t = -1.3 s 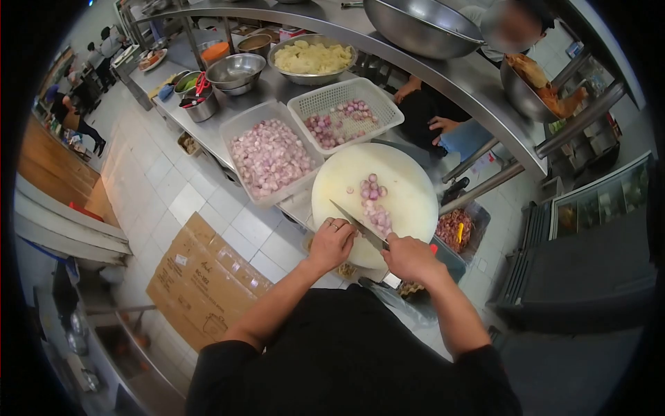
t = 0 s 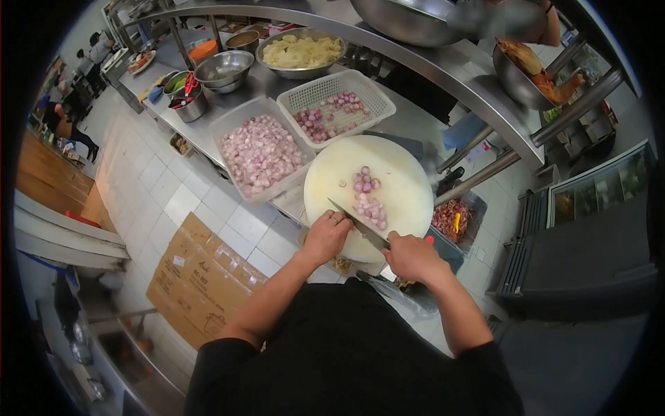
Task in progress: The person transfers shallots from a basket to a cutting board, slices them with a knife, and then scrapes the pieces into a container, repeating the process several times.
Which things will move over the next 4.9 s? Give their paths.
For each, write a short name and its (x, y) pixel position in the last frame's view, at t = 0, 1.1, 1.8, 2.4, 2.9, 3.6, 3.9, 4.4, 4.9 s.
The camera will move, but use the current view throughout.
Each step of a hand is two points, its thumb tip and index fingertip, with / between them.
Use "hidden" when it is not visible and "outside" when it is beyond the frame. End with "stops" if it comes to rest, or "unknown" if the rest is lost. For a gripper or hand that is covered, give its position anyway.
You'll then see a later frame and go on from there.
kitchen knife: (363, 227) (380, 231) (357, 227) (366, 220) (360, 230) (357, 229) (362, 231) stops
peeled purple shallot: hidden (355, 195) (341, 226) (347, 226) (347, 229) (347, 228) (347, 227) (347, 226) hidden
left hand: (346, 229)/(349, 227) (358, 203)/(357, 197) (342, 229)/(342, 226) (350, 228)/(350, 224) stops

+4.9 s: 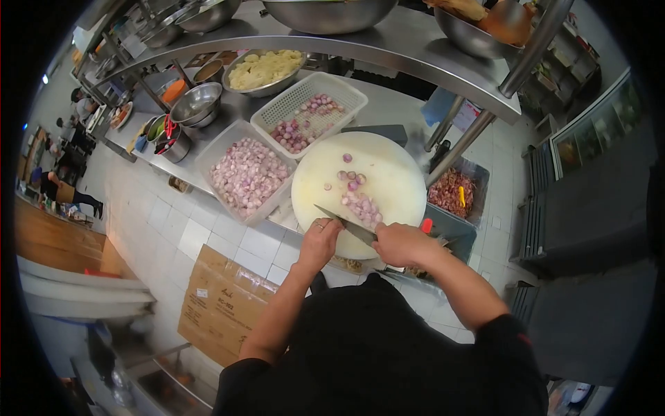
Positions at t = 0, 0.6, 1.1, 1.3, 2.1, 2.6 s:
kitchen knife: (352, 227) (351, 225) (348, 244) (364, 220) (355, 225) (362, 213)
peeled purple shallot: (342, 176) (342, 176) (344, 172) (329, 184) (335, 224) (339, 226)
left hand: (338, 229)/(340, 226) (337, 229)/(339, 225) (342, 177)/(341, 167) (337, 191)/(332, 182) (337, 228)/(337, 223) (344, 225)/(345, 219)
right hand: (379, 245)/(387, 240) (375, 244)/(385, 241) (367, 252)/(377, 253) (382, 234)/(391, 237) (374, 242)/(383, 238) (384, 235)/(394, 232)

